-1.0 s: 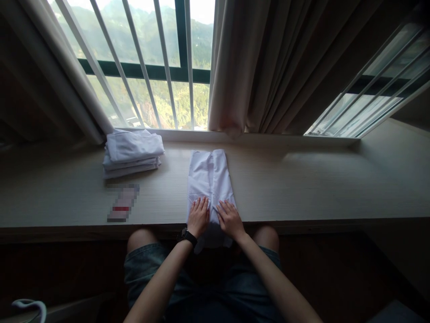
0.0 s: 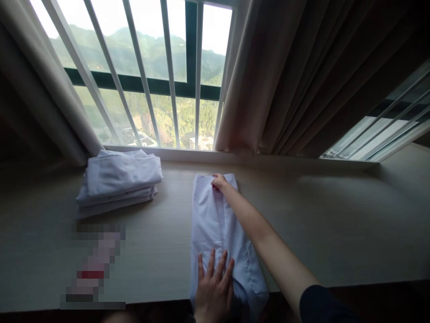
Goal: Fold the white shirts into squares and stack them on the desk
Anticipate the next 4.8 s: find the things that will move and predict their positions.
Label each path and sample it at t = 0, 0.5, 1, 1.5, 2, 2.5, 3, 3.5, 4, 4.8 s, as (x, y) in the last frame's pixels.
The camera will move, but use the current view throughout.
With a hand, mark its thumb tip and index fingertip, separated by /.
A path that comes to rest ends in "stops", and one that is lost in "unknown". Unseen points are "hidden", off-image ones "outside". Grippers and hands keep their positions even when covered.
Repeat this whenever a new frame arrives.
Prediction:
white collared shirt: (222, 247) (222, 241) (221, 240) (222, 238) (224, 238) (222, 246) (225, 247) (224, 245) (224, 245) (226, 254)
left hand: (230, 280)/(236, 260) (230, 278)/(235, 257) (231, 276)/(235, 258) (235, 276)/(235, 257) (235, 282)/(234, 259) (235, 290)/(231, 262) (231, 290)/(223, 259) (233, 289)/(223, 259) (231, 292)/(223, 261) outside/(199, 303)
right hand: (209, 181)/(210, 175) (222, 186)/(219, 182) (218, 176)/(217, 175) (223, 173)/(224, 172) (219, 176)/(218, 174) (227, 254)/(219, 239) (225, 255)/(217, 240) (224, 256)/(216, 242) (223, 255)/(217, 239) outside/(256, 310)

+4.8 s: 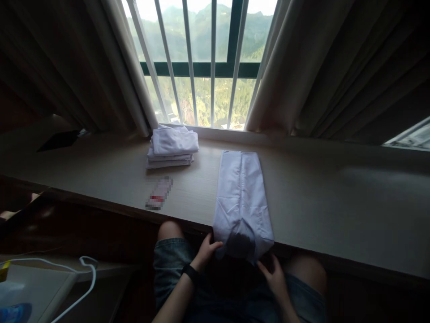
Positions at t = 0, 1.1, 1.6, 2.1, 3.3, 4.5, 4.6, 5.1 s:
white collared shirt: (242, 206) (240, 234) (236, 245) (229, 247) (232, 227) (251, 207) (256, 207) (243, 205)
left hand: (222, 242)/(218, 230) (215, 264)/(226, 268) (200, 309)/(207, 266) (202, 320)/(208, 279) (185, 241)/(188, 233) (196, 178)/(192, 174) (211, 186)/(212, 177) (277, 216)/(273, 201)
right hand: (257, 258)/(260, 248) (270, 262)/(258, 253) unknown

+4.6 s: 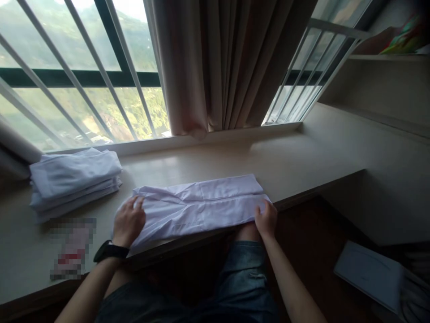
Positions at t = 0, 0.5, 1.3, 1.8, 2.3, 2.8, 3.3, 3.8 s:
white collared shirt: (196, 206) (188, 210) (185, 209) (185, 210) (192, 208) stops
left hand: (144, 209)/(145, 198) (216, 205)/(211, 194) (216, 205)/(218, 200) (213, 205)/(214, 199) (199, 202)/(199, 203) (206, 206)/(207, 196) (209, 208)/(207, 198) (208, 210)/(206, 199)
right hand: (256, 206)/(260, 199) (268, 204)/(267, 203) (262, 196)/(264, 197) (261, 193)/(262, 192) (260, 194)/(262, 194) (259, 191)/(261, 192) (259, 188)/(262, 190) (259, 186)/(262, 186)

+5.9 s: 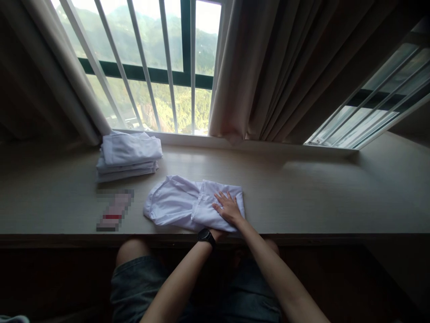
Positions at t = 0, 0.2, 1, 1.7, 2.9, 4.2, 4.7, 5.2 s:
white collared shirt: (196, 205) (196, 204) (197, 208) (197, 207) (198, 213) (220, 203) stops
right hand: (214, 204)/(215, 195) (214, 205)/(214, 195) (200, 229)/(196, 209) (198, 221)/(199, 207) (201, 213)/(203, 203) unknown

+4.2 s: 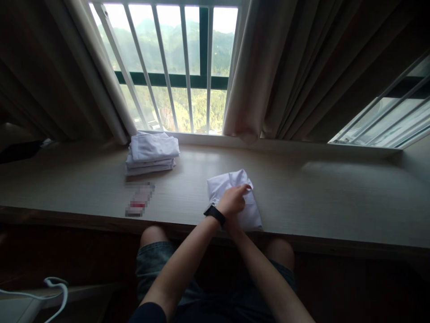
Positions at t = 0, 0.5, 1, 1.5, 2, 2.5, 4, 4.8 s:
left hand: (240, 199)/(249, 190) (230, 224)/(232, 206) (224, 222)/(232, 209) (224, 226)/(232, 214) (222, 224)/(231, 213) (219, 223)/(228, 213) (219, 225)/(229, 217) (223, 225)/(228, 214)

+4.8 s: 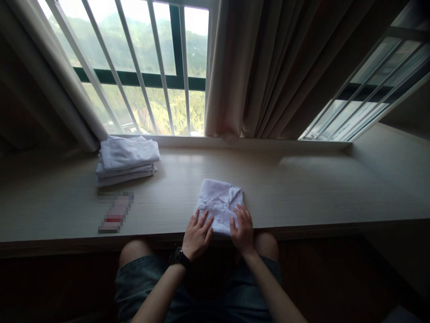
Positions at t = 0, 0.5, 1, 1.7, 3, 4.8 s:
white collared shirt: (220, 205) (229, 214) (233, 204) (234, 204) (233, 205) (240, 196)
left hand: (210, 229)/(214, 217) (230, 244)/(229, 230) (217, 198)/(210, 197) (215, 185)/(214, 183) (216, 190)/(215, 187) (201, 207)/(201, 202)
right hand: (232, 220)/(232, 210) (249, 223)/(258, 216) (256, 197)/(257, 197) (258, 197)/(257, 194) (248, 194)/(252, 193) (247, 203)/(245, 200)

